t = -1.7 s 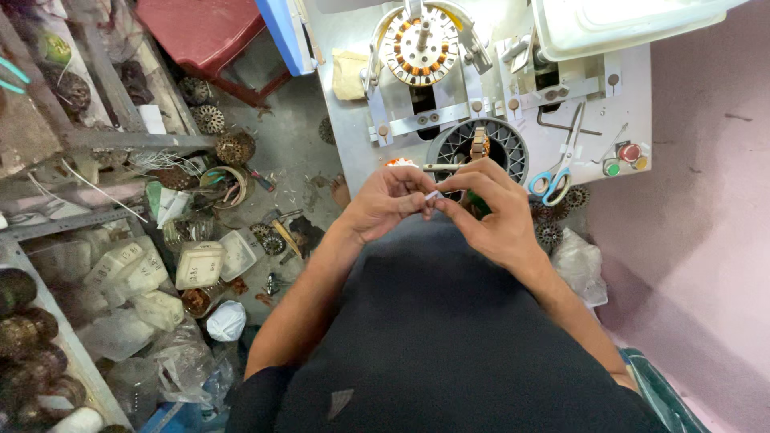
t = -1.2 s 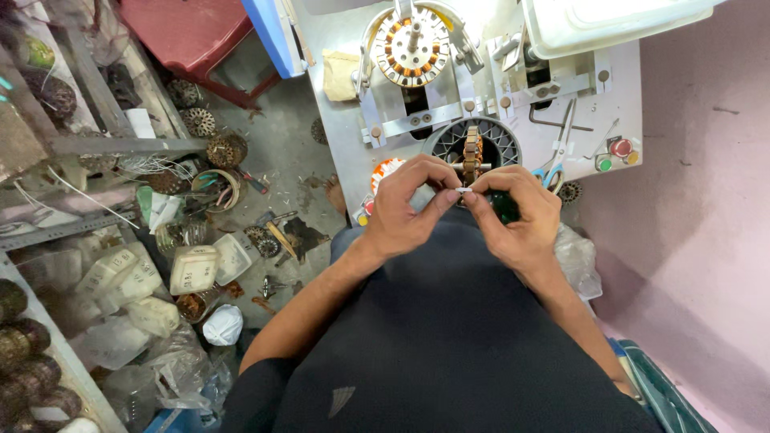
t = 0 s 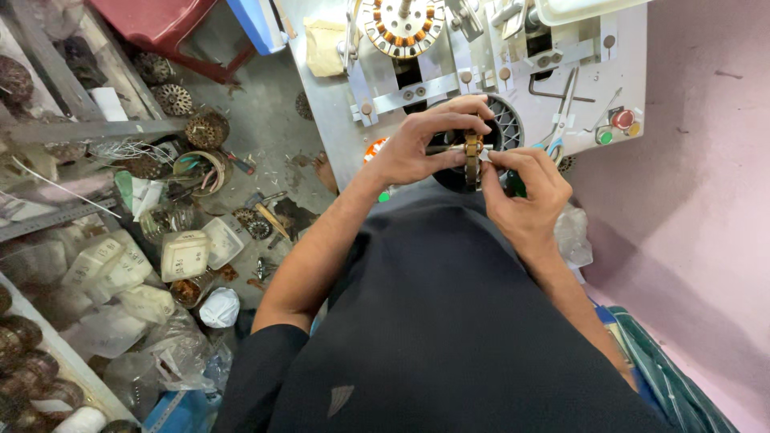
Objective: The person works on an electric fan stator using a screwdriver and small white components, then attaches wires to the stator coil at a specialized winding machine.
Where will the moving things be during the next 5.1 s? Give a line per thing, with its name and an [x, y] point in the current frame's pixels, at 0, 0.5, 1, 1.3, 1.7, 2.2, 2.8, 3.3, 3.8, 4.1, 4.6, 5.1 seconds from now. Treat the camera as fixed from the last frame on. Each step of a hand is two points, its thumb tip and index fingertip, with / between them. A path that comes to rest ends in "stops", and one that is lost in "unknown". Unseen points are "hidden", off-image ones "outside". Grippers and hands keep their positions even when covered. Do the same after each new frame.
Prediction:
green-handled screwdriver: [516, 185] [501, 178] [523, 148] [517, 131] [510, 144] [563, 143] [527, 191] [518, 165] [530, 166] [547, 148] [512, 185] [553, 185]
copper-wound fan stator with shaft: [473, 156] [466, 149] [459, 146] [451, 144] [451, 147] [469, 151] [481, 148] [476, 154] [477, 161] [476, 162] [475, 161] [479, 152]
left hand: [469, 162]/[483, 131] [466, 157]/[481, 129] [461, 159]/[481, 122] [463, 158]/[478, 120] [460, 155]/[474, 123] [485, 192]/[495, 106] [467, 163]/[492, 118] [467, 160]/[485, 129] [472, 159]/[490, 130] [468, 164]/[488, 134] [469, 161]/[488, 130] [372, 173]/[364, 165]
right hand: [488, 162]/[496, 155] [481, 159]/[484, 152] [484, 157]/[481, 141] [483, 152]/[483, 141] [477, 150]/[481, 142] [574, 138]/[603, 123] [504, 180]/[562, 194] [499, 160]/[538, 162] [506, 157]/[565, 144] [520, 146]/[572, 122] [490, 169]/[507, 179] [529, 177]/[585, 168]

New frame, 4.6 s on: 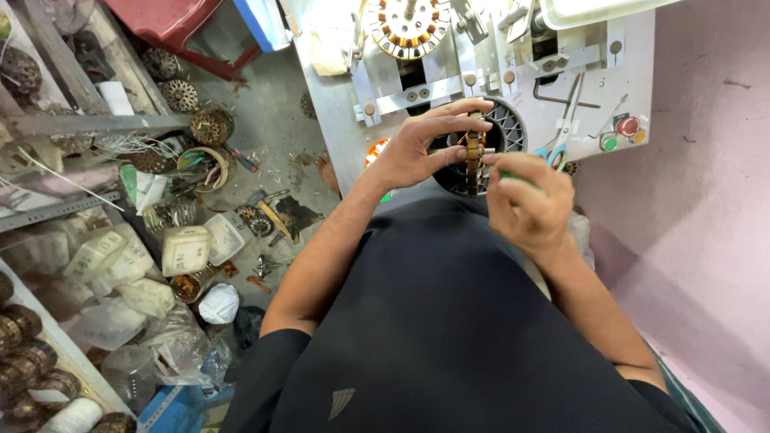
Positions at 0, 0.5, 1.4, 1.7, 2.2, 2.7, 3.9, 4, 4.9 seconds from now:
green-handled screwdriver: [510, 179] [551, 179] [536, 175] [526, 181] [508, 189] [526, 179] [513, 153] [520, 150] [530, 152]
copper-wound fan stator with shaft: [473, 153] [476, 143] [476, 143] [476, 143] [476, 143] [474, 140] [460, 147] [458, 147] [447, 145]
small white insulation piece: hidden hidden hidden [448, 176] [466, 167] [492, 156] [473, 151] [473, 151] hidden
left hand: [468, 157]/[488, 126] [373, 169]/[366, 161] [388, 168]/[378, 163] [434, 183]/[439, 168] [456, 171]/[456, 164] [461, 157]/[463, 136] [461, 153]/[479, 128] [457, 155]/[476, 125] [449, 170]/[460, 108]
right hand: [489, 164]/[505, 172] [527, 172]/[582, 163] [514, 173]/[556, 150] [481, 171]/[468, 161] [475, 171]/[482, 164] [499, 160]/[509, 151] [480, 156]/[480, 140] [482, 158]/[480, 139] [500, 147]/[520, 112]

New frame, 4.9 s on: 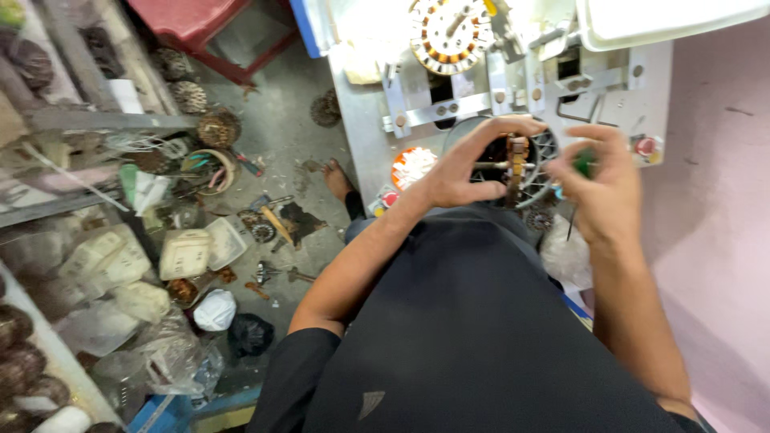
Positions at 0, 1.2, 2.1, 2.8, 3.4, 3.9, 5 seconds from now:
green-handled screwdriver: [582, 174] [559, 209] [581, 141] [688, 167] [635, 178] [631, 178] [571, 213]
left hand: [508, 188]/[526, 130] [508, 173]/[525, 142] [512, 169]/[529, 145] [417, 170]/[413, 163] [410, 180]/[406, 176] [409, 183]/[407, 178] [518, 192]/[519, 182]
right hand: [552, 168]/[574, 135] [537, 192]/[583, 220] [557, 146]/[609, 118] [666, 148]/[728, 144] [620, 160]/[658, 158] [614, 163]/[652, 159] [530, 201]/[540, 192]

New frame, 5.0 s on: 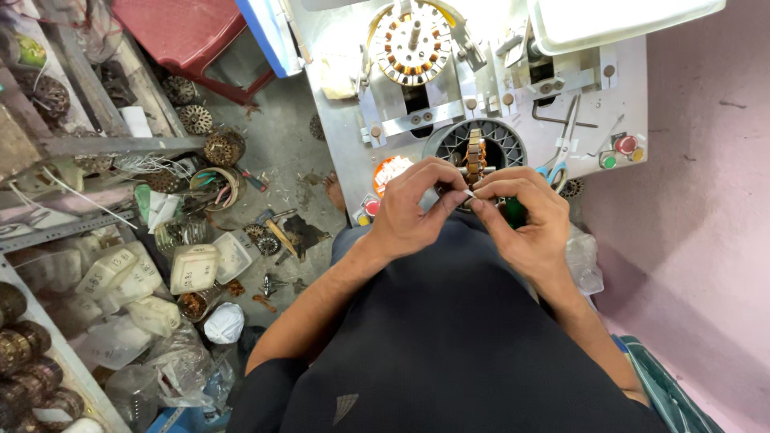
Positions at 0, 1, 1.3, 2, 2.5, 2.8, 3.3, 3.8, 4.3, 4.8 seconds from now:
green-handled screwdriver: [514, 212] [522, 201] [517, 203] [510, 185] [515, 162] [515, 159] [557, 169] [547, 207] [527, 221] [528, 184]
copper-wound fan stator with shaft: [475, 161] [475, 171] [475, 172] [471, 175] [458, 170] [456, 168] [466, 173] [482, 169] stops
small white insulation piece: [469, 192] [486, 178] [486, 176] hidden hidden hidden hidden hidden hidden hidden
left hand: [463, 193]/[460, 183] [464, 182]/[490, 145] [471, 184]/[488, 154] [470, 177]/[485, 156] [459, 182]/[475, 149] [455, 176]/[471, 146] [483, 217]/[485, 131] [474, 184]/[490, 134] [475, 186]/[489, 156] [475, 180]/[491, 151]
right hand: [476, 201]/[482, 192] [494, 181]/[499, 176] [494, 181]/[497, 175] [488, 181]/[489, 169] [482, 179]/[483, 165] [486, 177]/[489, 168] [567, 153]/[596, 131] [526, 202]/[595, 209] [506, 202]/[543, 234] [512, 179]/[547, 181]

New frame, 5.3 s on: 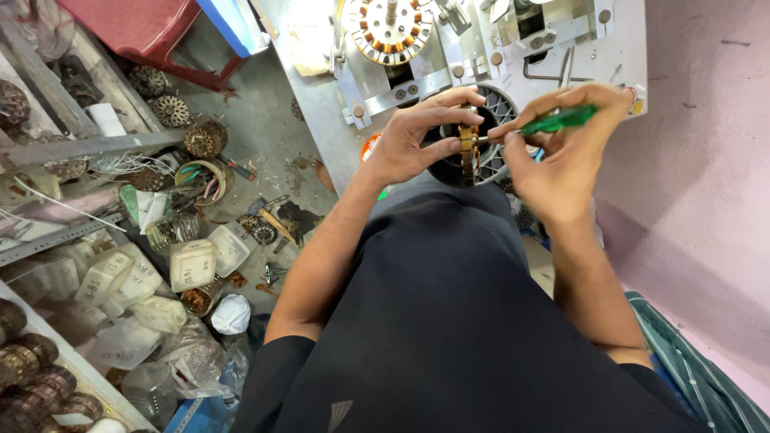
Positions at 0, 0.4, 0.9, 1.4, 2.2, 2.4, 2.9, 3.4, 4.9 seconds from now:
green-handled screwdriver: [539, 125] [505, 151] [554, 133] [573, 156] [503, 182] [497, 186] [513, 175] [499, 180] [516, 141]
small white insulation piece: hidden hidden hidden hidden [456, 173] [467, 177] [480, 155] [478, 151] hidden
left hand: [462, 148]/[476, 120] [460, 141]/[471, 107] [388, 158]/[381, 148] [387, 158]/[381, 153] [448, 176]/[442, 168] [459, 180]/[456, 169] [456, 157]/[474, 113] [463, 160]/[476, 126] [449, 152]/[466, 107]
right hand: [513, 127]/[562, 109] [492, 142]/[515, 144] [532, 131]/[601, 108] [565, 139]/[594, 114] [465, 174]/[471, 165] [474, 172]/[476, 163] [487, 160]/[494, 152] [481, 158]/[489, 152] [489, 148]/[497, 128]

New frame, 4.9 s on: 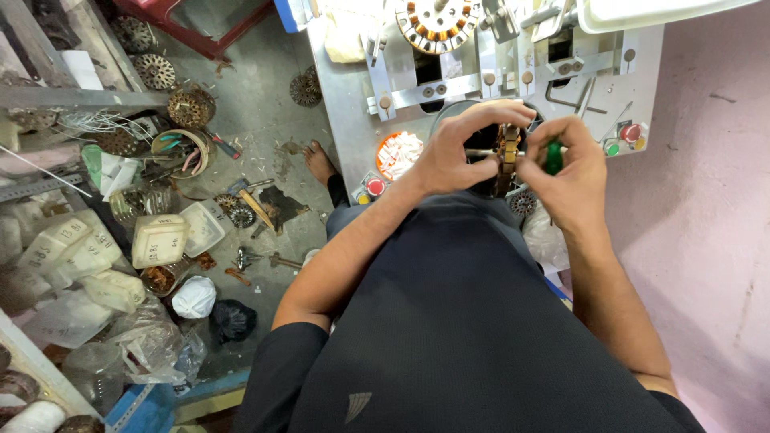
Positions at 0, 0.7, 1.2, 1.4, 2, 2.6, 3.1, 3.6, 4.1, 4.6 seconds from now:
green-handled screwdriver: [552, 159] [589, 183] [578, 197] [572, 203] [582, 179] [599, 139] [603, 144] [581, 183] [660, 173] [634, 172]
left hand: [494, 160]/[523, 118] [517, 200]/[522, 106] [522, 202]/[541, 121] [507, 168]/[535, 124] [512, 161]/[534, 133] [514, 162]/[531, 139] [514, 159]/[531, 139] [515, 162]/[537, 141] [385, 161]/[385, 150] [399, 155]/[391, 154]
right hand: [523, 161]/[536, 143] [561, 177]/[639, 176] [549, 184]/[618, 199] [544, 191]/[611, 208] [557, 170]/[619, 167] [565, 137]/[632, 105] [568, 141]/[640, 120] [553, 171]/[608, 177] [631, 164]/[711, 165] [613, 163]/[679, 160]

